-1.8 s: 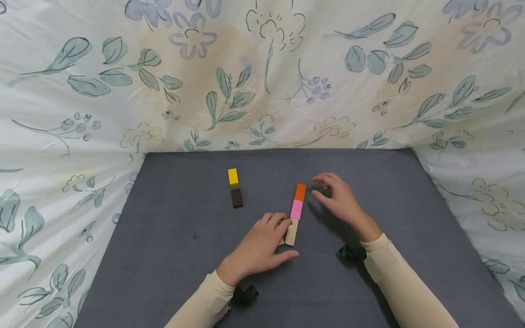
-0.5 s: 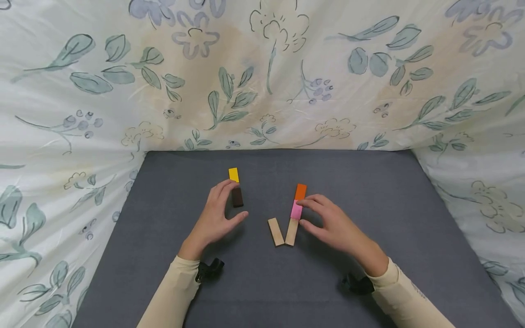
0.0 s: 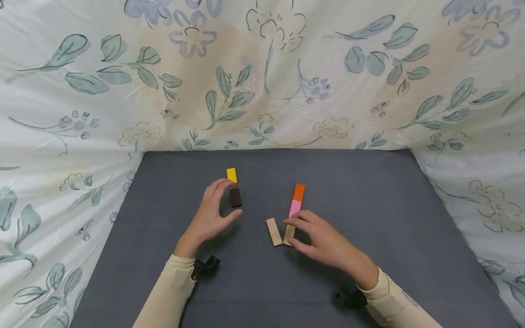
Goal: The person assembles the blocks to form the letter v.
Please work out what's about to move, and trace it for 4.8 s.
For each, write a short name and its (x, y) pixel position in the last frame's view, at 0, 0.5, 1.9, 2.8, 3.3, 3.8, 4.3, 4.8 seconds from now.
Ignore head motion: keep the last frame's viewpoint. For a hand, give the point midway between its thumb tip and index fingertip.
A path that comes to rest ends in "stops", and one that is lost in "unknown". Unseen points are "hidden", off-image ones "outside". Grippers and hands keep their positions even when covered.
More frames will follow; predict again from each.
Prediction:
right hand: (288, 234) (285, 244) (279, 256) stops

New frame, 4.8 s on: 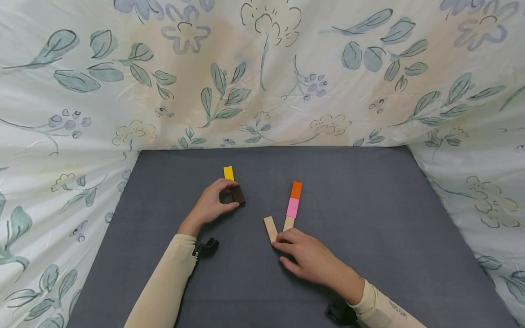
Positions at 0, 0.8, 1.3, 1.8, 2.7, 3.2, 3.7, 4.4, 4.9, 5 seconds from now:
dark brown block: (238, 195) (242, 196) (247, 197) (249, 198) (254, 199) (255, 200) (258, 202) (262, 205) stops
left hand: (240, 195) (244, 197) (249, 199) (251, 199) (256, 200) (258, 200) unknown

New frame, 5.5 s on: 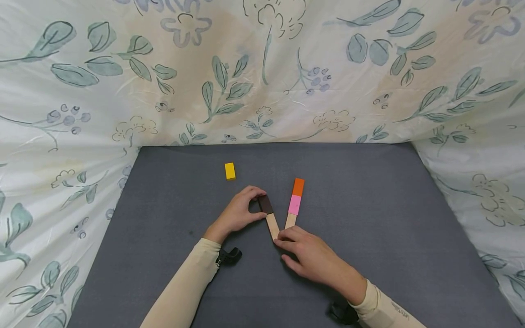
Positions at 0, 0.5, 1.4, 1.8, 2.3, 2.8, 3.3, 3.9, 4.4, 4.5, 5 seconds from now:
left hand: (268, 205) (268, 205) (266, 201) (262, 194) (245, 181) (230, 172) (226, 168) (228, 168) stops

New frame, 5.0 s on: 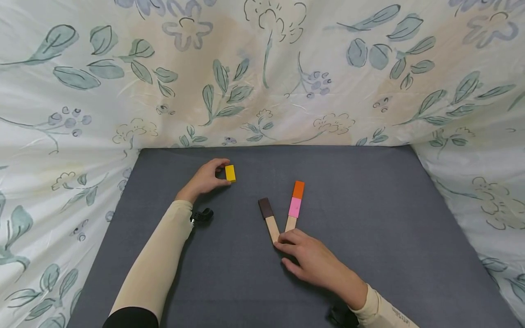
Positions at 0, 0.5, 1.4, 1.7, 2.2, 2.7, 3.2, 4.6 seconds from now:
yellow block: (231, 173) (230, 173) (231, 174) (232, 175) (235, 175) (239, 176) (244, 179) (254, 181)
left hand: (231, 172) (232, 173) (232, 175) (233, 174) (236, 175) (240, 176) (245, 178) (256, 181)

